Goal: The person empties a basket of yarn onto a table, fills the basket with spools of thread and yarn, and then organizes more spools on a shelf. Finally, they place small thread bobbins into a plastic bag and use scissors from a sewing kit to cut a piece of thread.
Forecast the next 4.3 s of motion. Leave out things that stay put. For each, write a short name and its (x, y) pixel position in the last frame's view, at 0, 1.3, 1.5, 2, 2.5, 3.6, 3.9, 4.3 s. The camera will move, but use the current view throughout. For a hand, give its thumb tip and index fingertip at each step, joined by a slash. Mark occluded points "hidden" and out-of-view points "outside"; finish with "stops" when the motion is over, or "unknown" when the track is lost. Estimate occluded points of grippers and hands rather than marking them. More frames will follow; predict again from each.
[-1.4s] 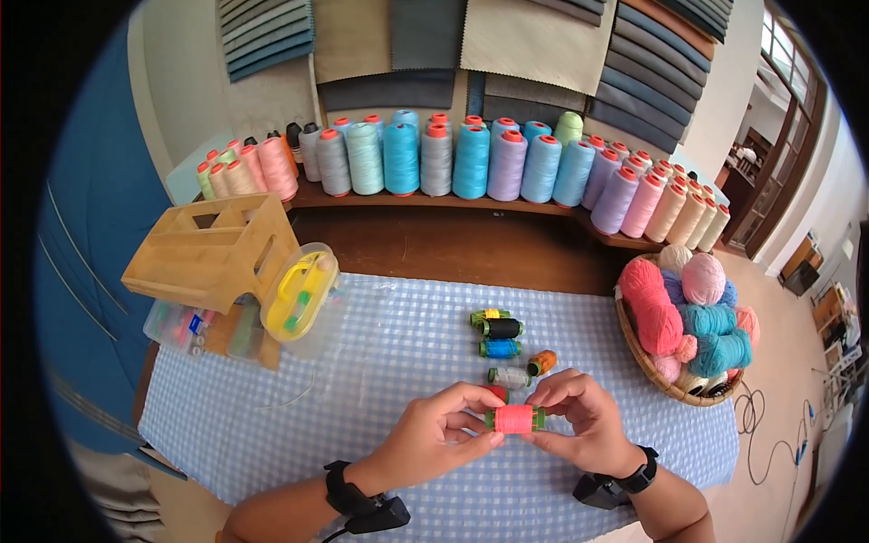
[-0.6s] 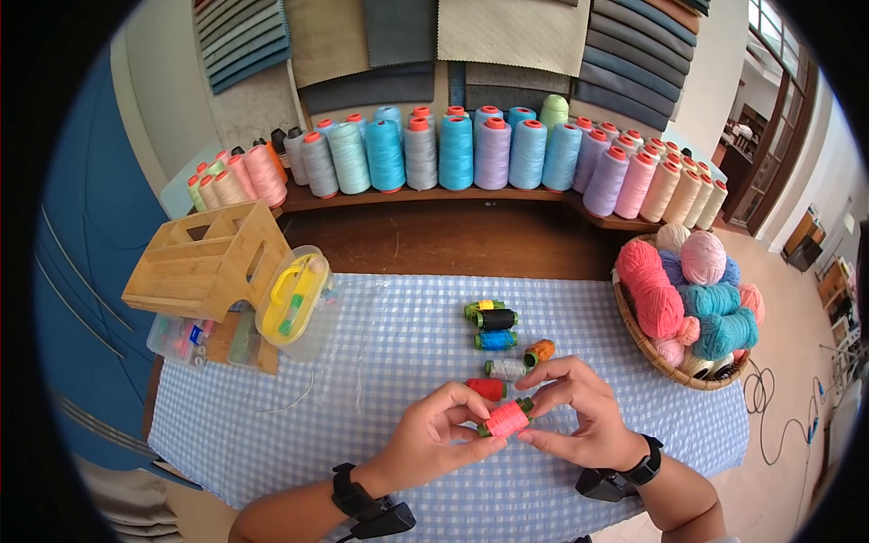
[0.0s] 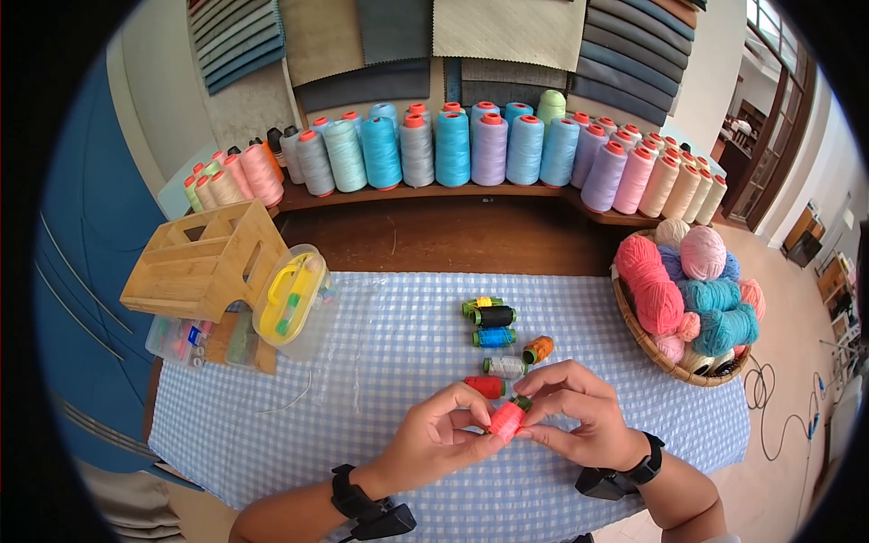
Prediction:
small pink thread spool: (506, 419) (495, 406) (490, 404) (493, 405) (494, 409) (507, 446) (494, 434) (493, 419)
left hand: (496, 445)/(484, 421) (482, 427)/(466, 408) (478, 426)/(465, 407) (479, 425)/(464, 404) (481, 423)/(483, 395) (494, 466)/(519, 428) (492, 450)/(517, 416) (476, 408)/(506, 410)
right hand: (521, 438)/(524, 421) (533, 432)/(540, 415) (533, 422)/(529, 402) (517, 443)/(538, 450) (522, 446)/(524, 440) (523, 429)/(523, 430) (520, 430)/(520, 428) (519, 434)/(516, 432)

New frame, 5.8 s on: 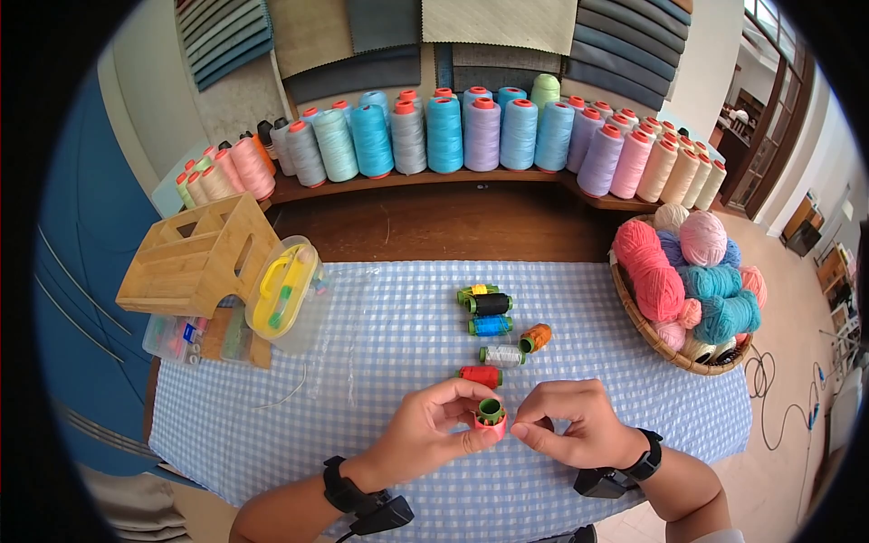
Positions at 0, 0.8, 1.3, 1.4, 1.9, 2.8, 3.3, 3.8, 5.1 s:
small pink thread spool: (490, 418) (492, 425) (488, 423) (483, 419) (486, 443) (528, 413) (518, 426) (487, 444) (508, 439)
clear plastic bag: (337, 326) (337, 326) (337, 326) (337, 326) (337, 326) (370, 302) (399, 339) (397, 348) (378, 311)
left hand: (496, 440)/(498, 401) (496, 448)/(497, 407) (500, 450)/(495, 407) (501, 444)/(493, 400) (504, 470)/(497, 423) (365, 350)/(373, 299) (402, 371)/(386, 292) (385, 352)/(397, 310) (355, 335)/(368, 297)
right hand: (516, 432)/(513, 428) (517, 425)/(515, 420) (517, 432)/(504, 416) (515, 433)/(499, 416) (505, 457)/(506, 396) (513, 432)/(516, 379) (519, 436)/(530, 394) (508, 453)/(512, 421) (518, 427)/(513, 409)

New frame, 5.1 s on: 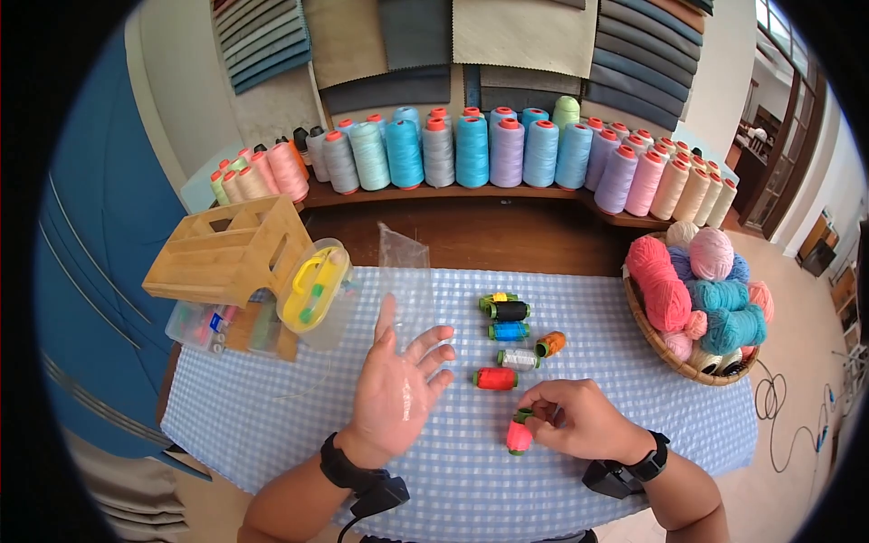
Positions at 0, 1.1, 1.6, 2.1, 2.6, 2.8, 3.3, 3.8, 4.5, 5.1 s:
small yellow thread spool: (498, 299) (498, 299) (501, 299) (496, 303) (437, 347) (455, 370) (454, 375) (451, 371) (448, 357) (443, 362)
clear plastic bag: (406, 310) (384, 299) (396, 301) (418, 322) (409, 312) stops
left hand: (386, 328)/(397, 298) (386, 320)/(376, 295) (372, 315)/(382, 290) (400, 329)/(389, 284) (404, 343)/(446, 330) (413, 356)/(465, 359) (414, 358)/(468, 369) (409, 352)/(467, 364) (429, 359)/(454, 351) (450, 382)/(445, 350)
right hand: (530, 425)/(526, 408) (512, 319)/(502, 314) (490, 334)/(485, 313) (490, 327)/(478, 276) (460, 364)/(458, 331) (467, 367)/(438, 320) (472, 357)/(464, 342) (484, 358)/(484, 356) (514, 329)/(523, 327) (478, 368)/(519, 369)

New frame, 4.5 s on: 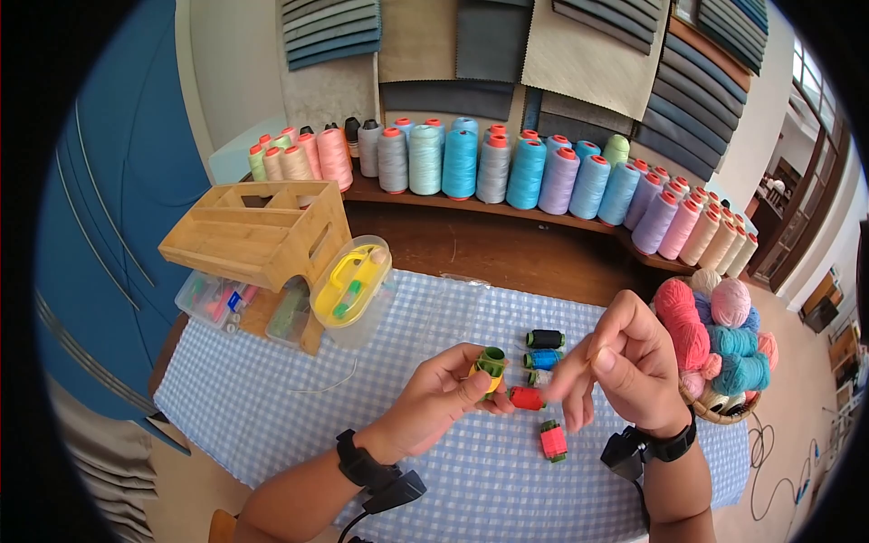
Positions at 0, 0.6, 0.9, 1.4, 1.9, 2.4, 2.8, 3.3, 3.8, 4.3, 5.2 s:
left hand: (482, 373)/(502, 367) (497, 397)/(494, 365) (501, 396)/(493, 364) (495, 390)/(488, 354) (467, 368)/(490, 374) (478, 376)/(506, 384) (474, 371)/(502, 374) (489, 379)/(503, 366) (488, 378)/(503, 369) (489, 382)/(503, 376) (483, 375)/(501, 365)
right hand: (593, 352)/(599, 351) (533, 386)/(571, 390) (529, 407)/(568, 413) (514, 421)/(545, 418) (509, 396)/(534, 398) (514, 390)/(536, 395) (511, 391)/(529, 393) (511, 393)/(525, 392) (520, 387)/(538, 387) (527, 379)/(541, 380) (506, 393)/(520, 398)

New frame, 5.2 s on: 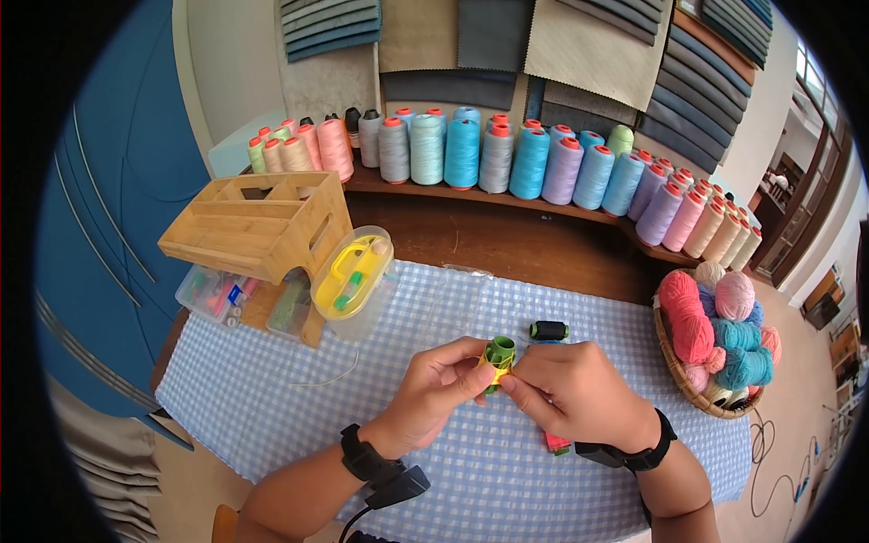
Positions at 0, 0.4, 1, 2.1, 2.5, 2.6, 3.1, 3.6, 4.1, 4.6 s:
small yellow thread spool: (497, 365) (490, 358) (494, 356) (486, 347) (488, 347) (487, 347) (478, 341) (480, 348) (480, 352) (489, 368)
left hand: (487, 367)/(505, 358) (480, 362)/(501, 347) (482, 364)/(501, 337) (483, 361)/(475, 336) (484, 364)/(468, 344) (484, 364)/(467, 345) (469, 348)/(461, 334) (465, 347)/(467, 332) (468, 353)/(472, 330) (488, 375)/(498, 340)
right hand: (510, 386)/(524, 390) (507, 374)/(522, 391) (509, 365)/(523, 391) (509, 364)/(533, 390) (506, 370)/(531, 395) (504, 371)/(531, 397) (507, 373)/(537, 395) (510, 384)/(532, 396) (518, 385)/(538, 397) (517, 397)/(547, 405)

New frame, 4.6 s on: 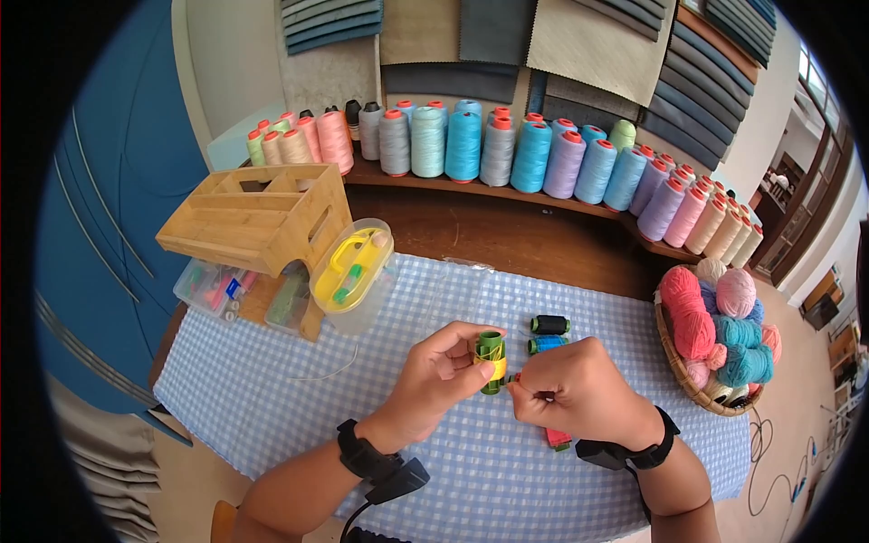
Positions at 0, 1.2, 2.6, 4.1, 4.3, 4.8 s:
small yellow thread spool: (490, 362) (505, 373) (509, 371) (505, 364) (504, 358) (508, 365)
left hand: (490, 370)/(500, 334) (510, 391)/(522, 355) (501, 387)/(510, 344) (501, 381)/(506, 337) (498, 373)/(502, 333) (494, 367)/(493, 322)
right hand: (519, 392)/(549, 400) (525, 387)/(545, 388) (536, 361)/(542, 363) (534, 364)/(533, 355) (546, 367)/(542, 357) (517, 382)/(499, 334)

